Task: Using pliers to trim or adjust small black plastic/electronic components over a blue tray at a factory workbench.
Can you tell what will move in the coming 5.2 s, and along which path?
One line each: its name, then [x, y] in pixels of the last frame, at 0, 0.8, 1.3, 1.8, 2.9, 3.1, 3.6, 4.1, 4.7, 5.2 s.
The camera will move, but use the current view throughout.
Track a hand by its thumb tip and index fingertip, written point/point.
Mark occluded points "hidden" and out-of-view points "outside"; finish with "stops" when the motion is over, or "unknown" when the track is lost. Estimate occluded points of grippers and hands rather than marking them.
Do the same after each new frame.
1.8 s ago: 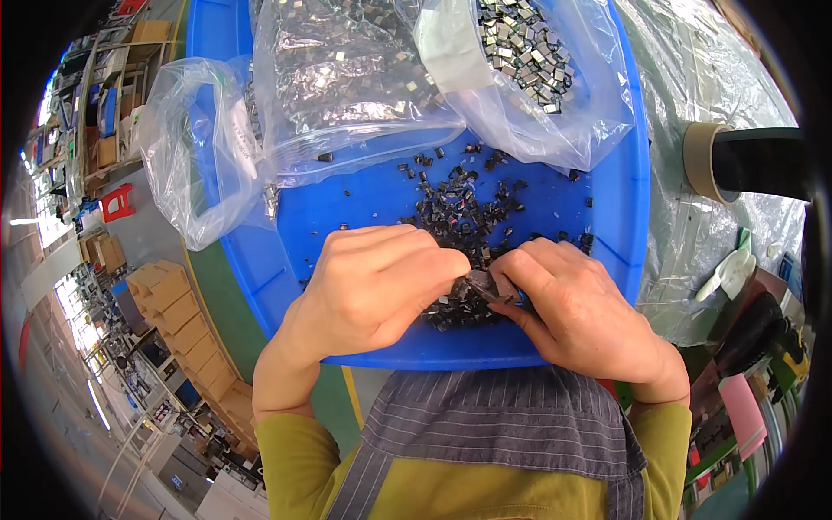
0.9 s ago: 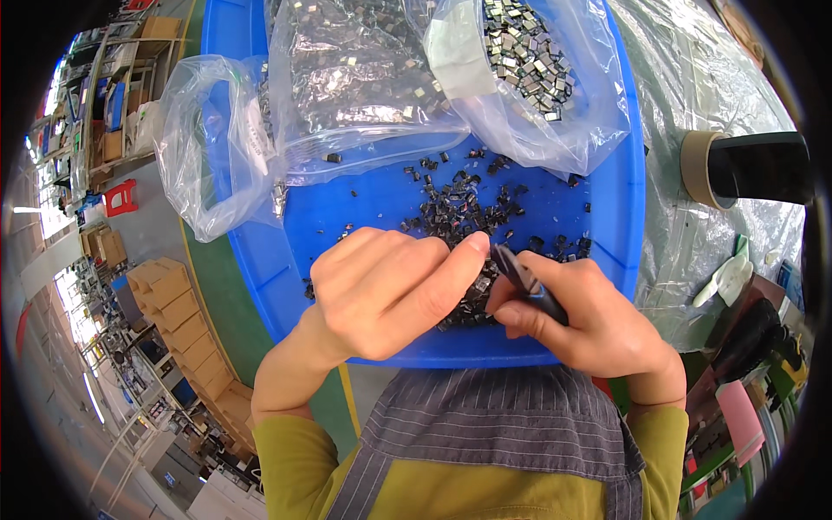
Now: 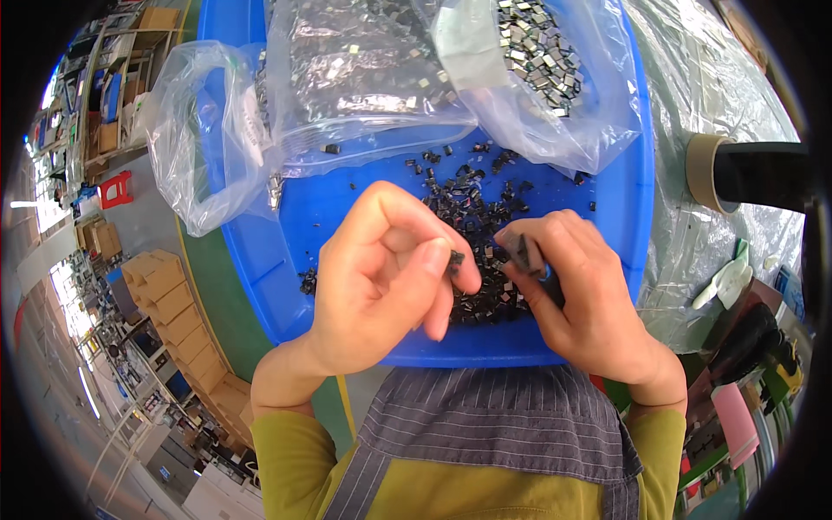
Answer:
blue-handled cutting pliers: [532, 259] [503, 269] [501, 271] [500, 274] [507, 264] [505, 267] [535, 297] [557, 320] [557, 341] [557, 323]
small black and silver component: [454, 263] [452, 274] [453, 281] [455, 284] [456, 259] [453, 257] hidden hidden hidden hidden
left hand: [439, 242]/[439, 225] [440, 251]/[452, 232] [437, 259]/[450, 235] [442, 269]/[449, 247] [435, 243]/[459, 220] [433, 242]/[454, 218] [342, 213]/[337, 183] [487, 36]/[529, 13] [508, 49]/[503, 40] [501, 46]/[504, 39]
right hand: [520, 281]/[513, 240] [526, 264]/[508, 225] [525, 266]/[511, 225] [523, 268]/[511, 232] [526, 275]/[506, 238] [522, 287]/[505, 245] [535, 303]/[518, 255] [544, 328]/[540, 288] [548, 338]/[541, 303] [541, 332]/[539, 291]

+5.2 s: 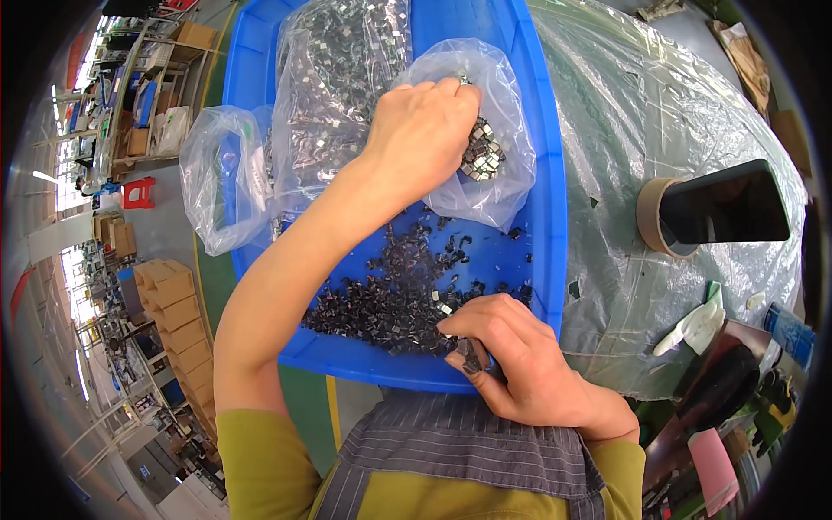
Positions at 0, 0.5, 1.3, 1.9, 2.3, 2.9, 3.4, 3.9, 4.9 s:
blue-handled cutting pliers: [473, 355] [480, 351] [482, 344] [420, 356] [424, 322] [463, 289] [458, 297] [460, 292] [464, 290]
small black and silver component: [319, 202] [319, 202] [319, 202] [319, 202] [340, 217] [389, 252] [398, 286] [398, 273] [412, 282]
left hand: [453, 118]/[457, 111] [472, 121]/[465, 112] [382, 289]/[386, 278] [398, 362]/[423, 335] [310, 211]/[319, 192] [371, 263]/[377, 241] [389, 289]/[389, 243] [376, 272]/[412, 252] [401, 286]/[393, 262]
right hand: [466, 363]/[449, 325] [468, 359]/[451, 319] [473, 338]/[458, 298] [406, 409]/[389, 319] [411, 342]/[409, 305] [463, 314]/[454, 278] [446, 319]/[443, 273] [450, 316]/[443, 265] [444, 318]/[441, 258]

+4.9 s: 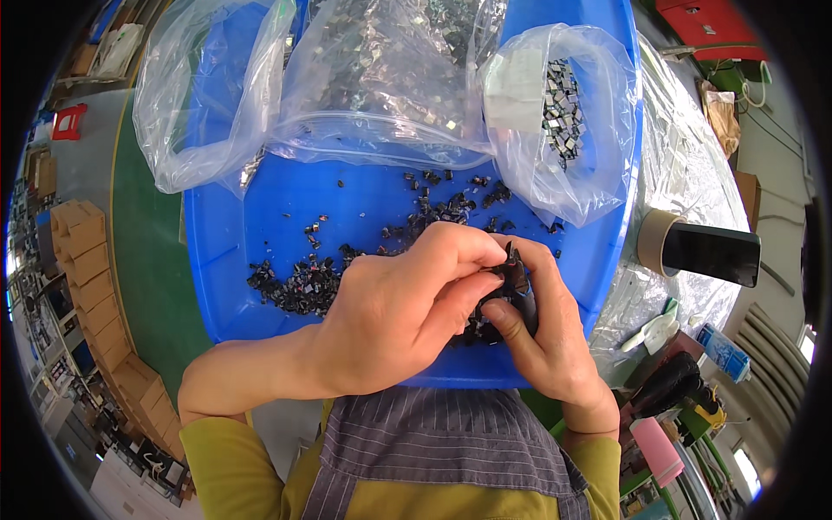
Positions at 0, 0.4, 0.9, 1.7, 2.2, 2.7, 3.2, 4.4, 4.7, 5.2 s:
blue-handled cutting pliers: [519, 281] [514, 280] [517, 281] [501, 298] [491, 309] [493, 299] [485, 298] [482, 308] [485, 302] [482, 284]
small black and silver component: [502, 270] [498, 270] [501, 265] [478, 282] [482, 284] [478, 272] [475, 271] [463, 283] [464, 279] [457, 266]
left hand: [480, 272]/[490, 244] [476, 271]/[489, 247] [477, 267]/[489, 240] [465, 282]/[495, 251] [464, 284]/[465, 258] [459, 266]/[457, 243] [457, 268]/[452, 250] [445, 280]/[457, 275] [451, 272]/[460, 267] [449, 244]/[458, 251]
right hand: [486, 308]/[497, 242] [485, 310]/[496, 242] [485, 305]/[499, 255] [480, 326]/[487, 300] [478, 342]/[474, 309] [479, 331]/[482, 302] [476, 335]/[470, 298] [467, 346]/[472, 319] [469, 340]/[469, 302] [486, 303]/[494, 265]

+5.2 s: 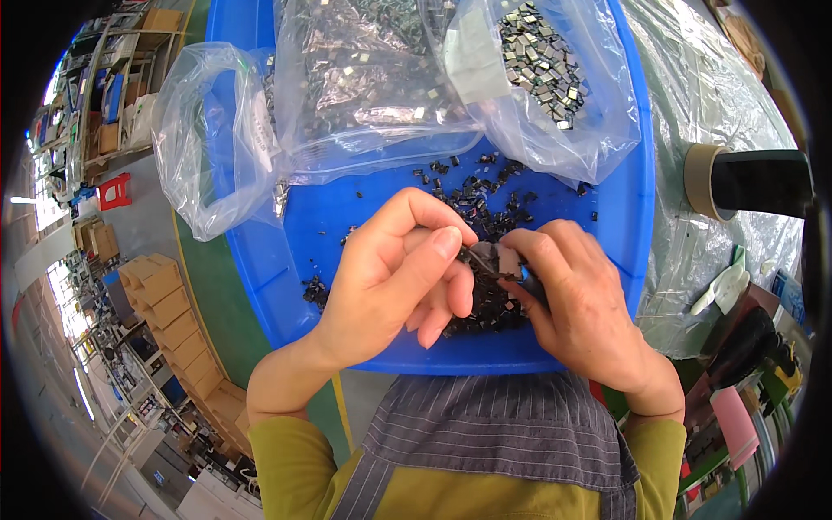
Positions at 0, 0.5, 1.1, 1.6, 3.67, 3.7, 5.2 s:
small black and silver component: [464, 252] [454, 265] [457, 265] [453, 268] [431, 262] [438, 263] [429, 268]
left hand: [446, 232]/[464, 237] [439, 233]/[451, 241] [443, 249]/[453, 241] [438, 257]/[451, 245] [368, 258]/[387, 219] [397, 266]/[413, 224] [386, 282]/[395, 237]
right hand: [521, 283]/[516, 242] [535, 280]/[512, 225] [550, 270]/[510, 209] [544, 265]/[506, 208] [501, 287]/[506, 256] [500, 291]/[502, 260] [504, 298]/[504, 279]

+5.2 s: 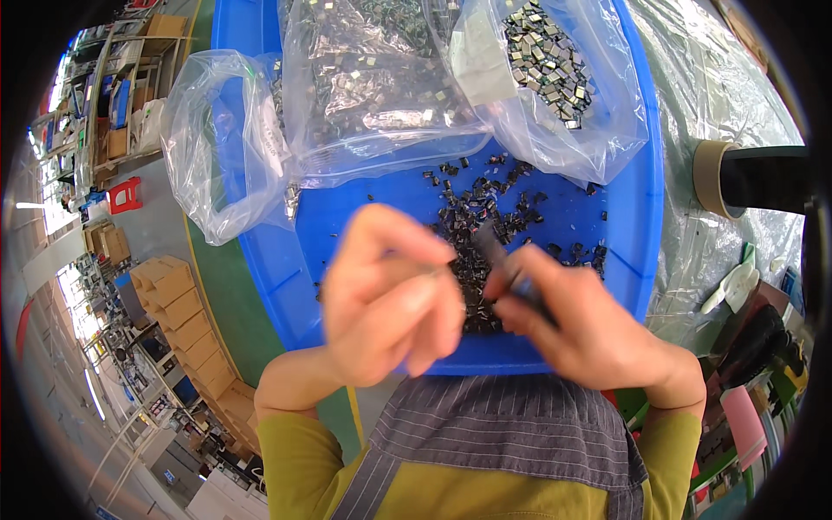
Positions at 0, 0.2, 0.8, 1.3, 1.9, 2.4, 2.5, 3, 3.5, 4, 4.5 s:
blue-handled cutting pliers: [511, 273] [510, 294] [517, 265] [513, 269] [510, 274] stops
small black and silver component: [441, 269] [466, 310] [459, 260] stops
left hand: [398, 283]/[407, 239] [423, 312]/[440, 270] [446, 268]/[460, 231] [450, 276]/[466, 236] [455, 275]/[465, 240] [458, 279]/[465, 235] [460, 281]/[466, 237] [448, 268]/[468, 238] [455, 275]/[469, 234] [460, 283]/[473, 240] [452, 272]/[470, 238]
right hand: [515, 298]/[515, 278] [515, 313]/[512, 290] [549, 285]/[520, 229] [550, 288]/[522, 237] [533, 303]/[517, 263] [543, 292]/[524, 241] [543, 294]/[523, 248] [517, 310]/[512, 274] [535, 292]/[518, 243] [545, 295]/[525, 253] [525, 303]/[515, 261]

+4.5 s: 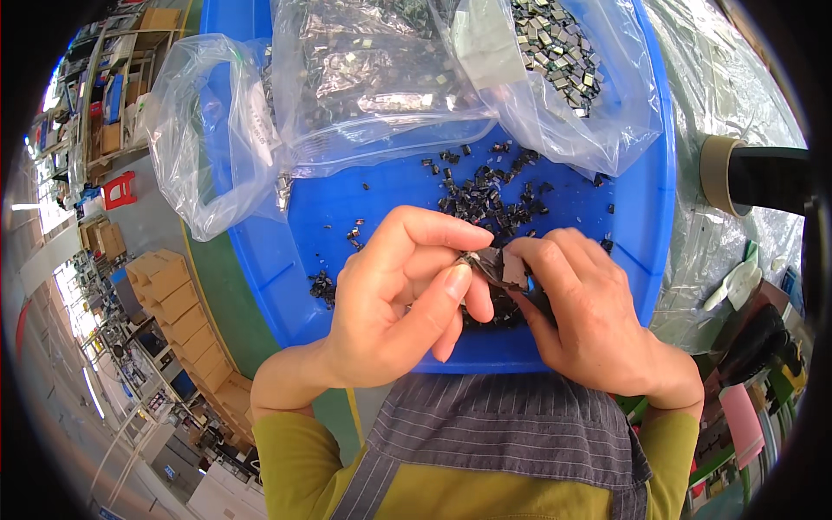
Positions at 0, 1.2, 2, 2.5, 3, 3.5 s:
blue-handled cutting pliers: [514, 270] [523, 296] [523, 301] [527, 285] [528, 282] [536, 270]
small black and silver component: [463, 261] [477, 276] [487, 283] [491, 264] [488, 262] [477, 244]
left hand: [454, 268]/[473, 231] [468, 282]/[478, 217] [477, 287]/[496, 216] [474, 276]/[485, 261] [476, 277]/[476, 265] [452, 250]/[468, 234]
right hand: [529, 299]/[519, 255] [517, 337]/[512, 309] [513, 348]/[503, 315] [515, 328]/[518, 299] [513, 324]/[514, 286] [525, 307]/[522, 266]

